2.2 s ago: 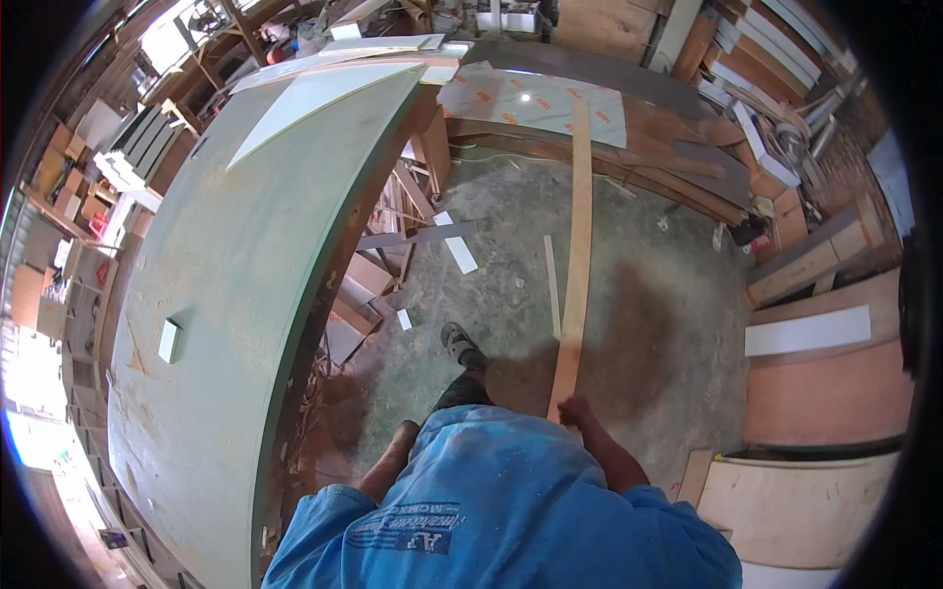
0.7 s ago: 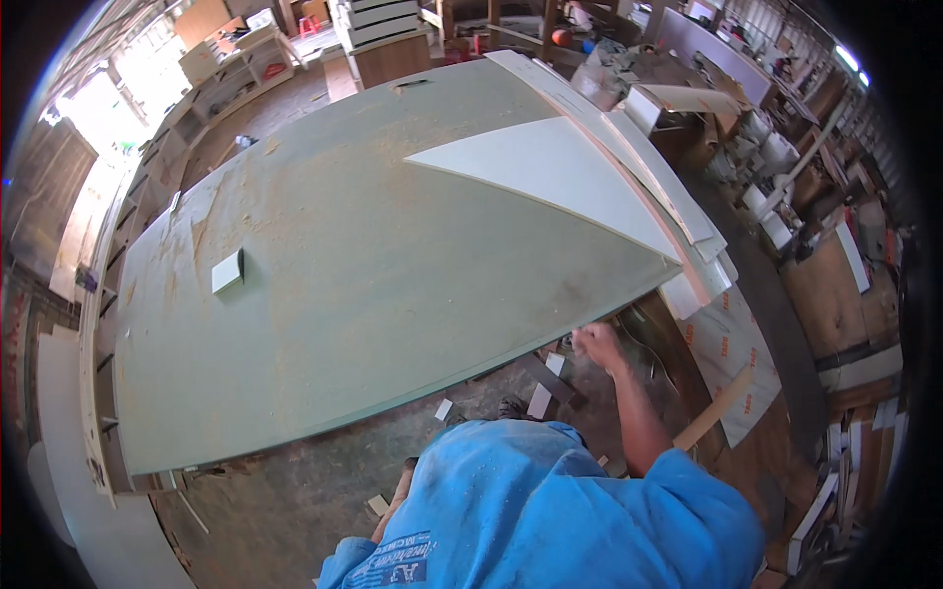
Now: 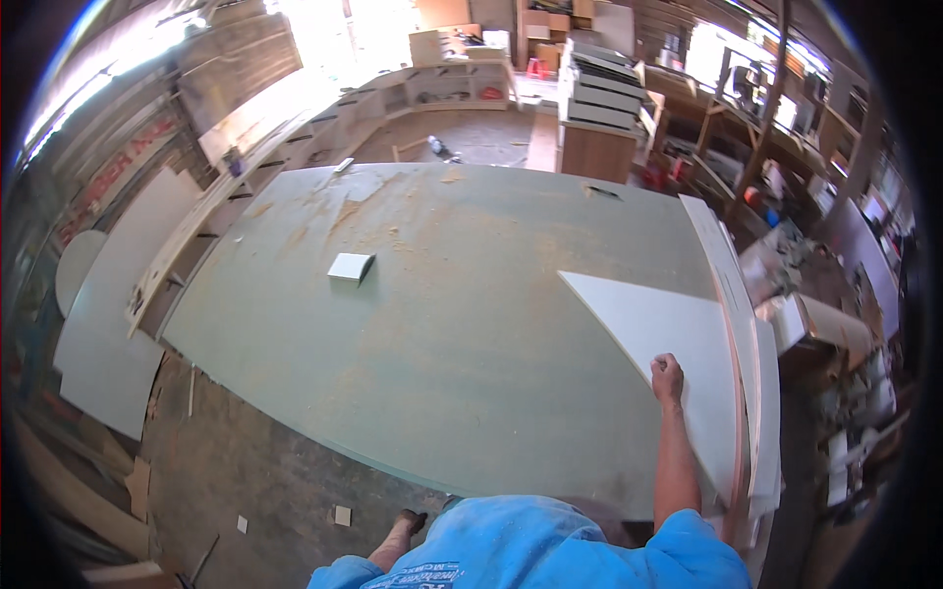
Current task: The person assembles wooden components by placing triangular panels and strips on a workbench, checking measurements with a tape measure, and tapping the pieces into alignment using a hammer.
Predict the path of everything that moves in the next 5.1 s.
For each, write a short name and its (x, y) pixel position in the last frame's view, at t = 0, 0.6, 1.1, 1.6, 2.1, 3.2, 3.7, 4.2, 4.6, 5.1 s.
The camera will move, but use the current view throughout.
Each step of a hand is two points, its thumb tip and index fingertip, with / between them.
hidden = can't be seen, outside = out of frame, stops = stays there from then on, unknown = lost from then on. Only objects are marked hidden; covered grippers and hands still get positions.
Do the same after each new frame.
white triangular panel: (670, 339) (649, 338) (648, 341) (657, 401) (652, 441) (685, 451) stops
left hand: (427, 513)/(419, 527) (437, 523)/(427, 535) (435, 513)/(424, 523) (429, 520)/(418, 529) (427, 517)/(416, 524) (416, 485)/(403, 482) (439, 506)/(435, 493) (446, 572)/(450, 562) outside/(444, 568) outside/(451, 570)
right hand: (653, 362)/(657, 359) (650, 308)/(658, 296) (653, 305)/(662, 294) (655, 352)/(665, 339) (657, 397)/(668, 380) outside outside outside outside outside

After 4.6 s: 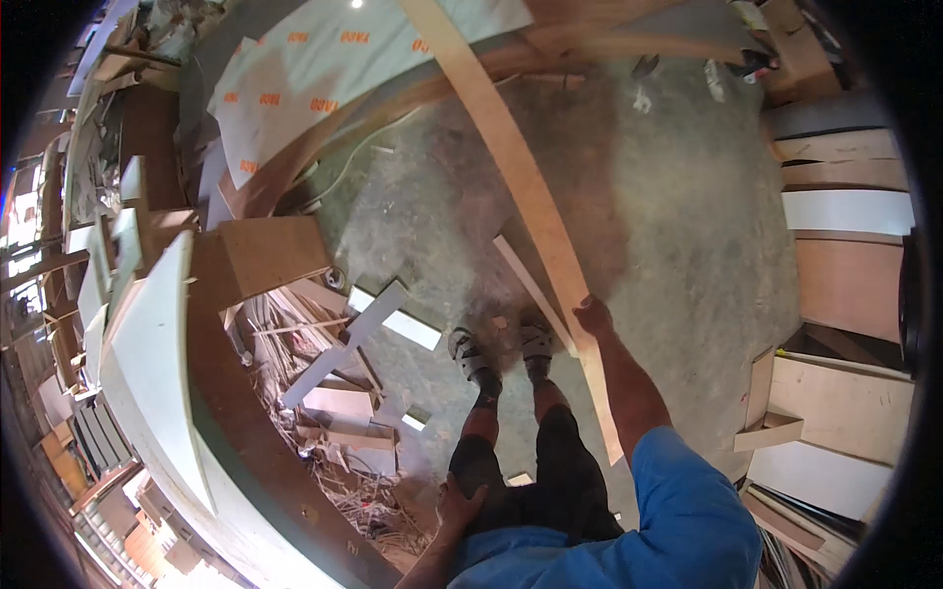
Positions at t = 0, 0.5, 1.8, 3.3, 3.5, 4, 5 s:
long plywood strip: (545, 228) (542, 221) hidden outside outside outside (279, 562)
left hand: (486, 490)/(448, 473) (475, 496)/(438, 478) (465, 465)/(457, 459) outside outside outside outside
right hand: (571, 310)/(585, 302) (557, 270)/(583, 261) (821, 236)/(792, 191) unknown

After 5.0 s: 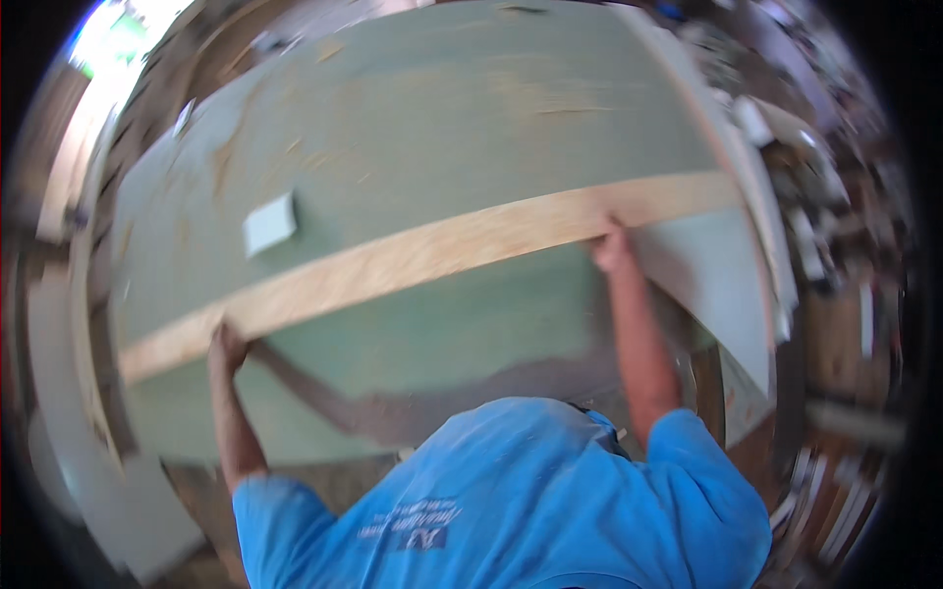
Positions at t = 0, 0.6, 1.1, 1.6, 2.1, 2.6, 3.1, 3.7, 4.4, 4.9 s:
white triangular panel: (716, 271) (716, 271) (716, 271) (716, 271) (716, 271) (716, 271) (718, 275) (766, 268) (762, 250) (713, 151)
long plywood strip: (420, 253) (448, 239) (445, 236) (446, 236) (455, 235) (448, 229) (475, 218) (531, 199) (558, 196) (522, 141)
left hand: (250, 341)/(236, 327) (252, 337)/(226, 314) (244, 335)/(216, 323) (246, 327)/(229, 334) (249, 327)/(231, 334) (253, 327)/(235, 330) (360, 310)/(355, 309) (638, 187)/(615, 165) (655, 180)/(623, 168) (648, 114)/(621, 106)
right hand: (604, 211)/(594, 209) (589, 210)/(601, 222) (527, 192)/(540, 190) (536, 184)/(545, 188) (541, 183)/(549, 187) (542, 182)/(549, 184) (640, 301)/(675, 279) (677, 323)/(705, 294) (676, 317)/(704, 290) (676, 236)/(700, 212)

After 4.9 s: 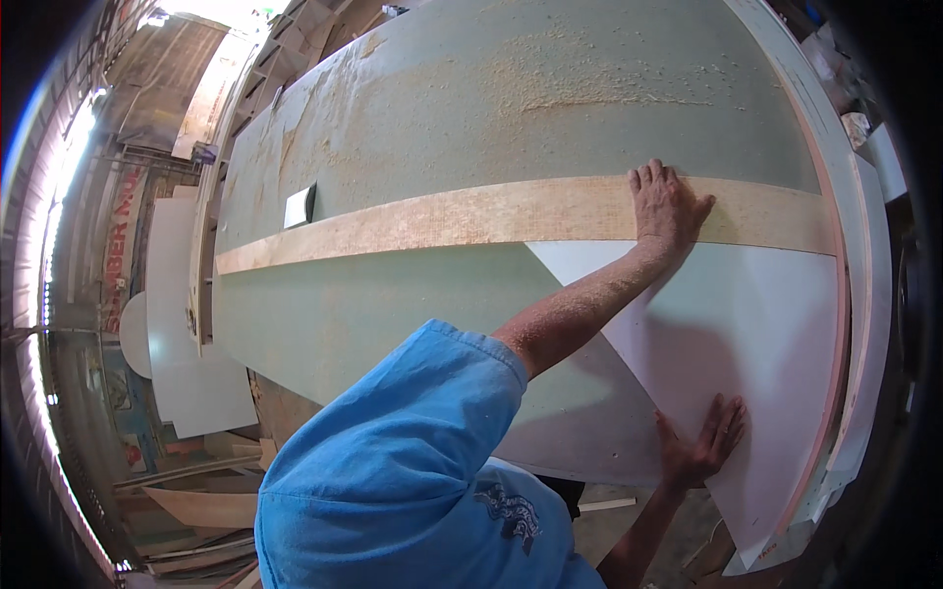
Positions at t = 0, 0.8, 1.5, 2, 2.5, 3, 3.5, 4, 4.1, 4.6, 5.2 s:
white triangular panel: (729, 346) (722, 314) (716, 315) (710, 316) (709, 315) (707, 314) (707, 312) (706, 310) (705, 310) (704, 313) (732, 323)
long plywood strip: (530, 211) (526, 202) (524, 197) (522, 192) (523, 189) (523, 186) (525, 183) (523, 184) (523, 184) (533, 175) (554, 146)
left hand: (711, 201)/(671, 180) (710, 185)/(671, 165) (708, 182)/(670, 162) (708, 181)/(666, 158) (708, 180)/(666, 155) (706, 177)/(664, 151) (705, 176)/(663, 148) (705, 175)/(662, 148) (704, 175)/(662, 147) (706, 173)/(662, 144) (675, 164)/(627, 117)
right hand: (662, 413)/(724, 392) (668, 403)/(731, 382) (667, 401)/(728, 379) (665, 398)/(726, 378) (666, 396)/(725, 376) (665, 395)/(725, 375) (664, 392)/(724, 372) (664, 391)/(723, 373) (663, 391)/(723, 372) (662, 389)/(722, 372) (644, 348)/(706, 334)

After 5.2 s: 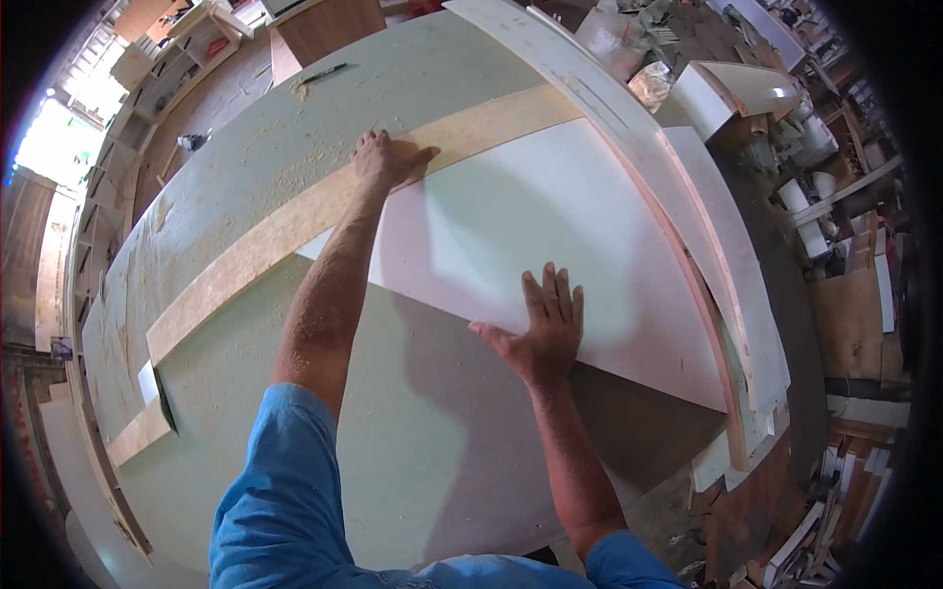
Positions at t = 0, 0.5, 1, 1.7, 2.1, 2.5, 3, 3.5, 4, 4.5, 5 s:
white triangular panel: (538, 243) (565, 236) (546, 228) (297, 406) stops
long plywood strip: (332, 199) (312, 202) (264, 105) (163, 443) (262, 575) outside outside outside outside (166, 572) (137, 543)
left hand: (436, 154)/(382, 138) (409, 128)/(369, 145) (288, 38)/(246, 82) (352, 571)/(251, 515) outside outside outside outside outside outside outside
right hand: (479, 323)/(530, 275) (476, 321)/(526, 271) (475, 319)/(524, 268) (702, 369)/(645, 364) (443, 539)/(444, 493) outside outside outside (127, 551)/(134, 552) (159, 567)/(165, 565) (121, 514)/(124, 515)

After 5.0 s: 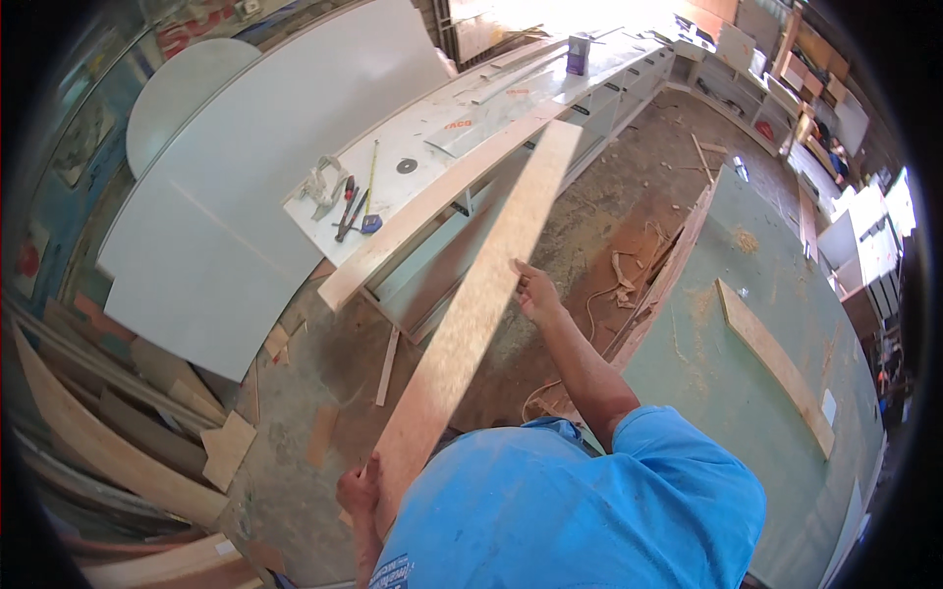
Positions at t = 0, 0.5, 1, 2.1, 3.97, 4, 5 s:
long plywood strip: (471, 324) (441, 194) (434, 182) hidden hidden hidden hidden
left hand: (377, 457)/(364, 486) (373, 259)/(358, 285) (363, 235)/(346, 232) (479, 463)/(471, 453) outside outside unknown
right hand: (517, 263)/(511, 268) (487, 331)/(487, 339) (512, 454)/(512, 458) outside outside outside outside

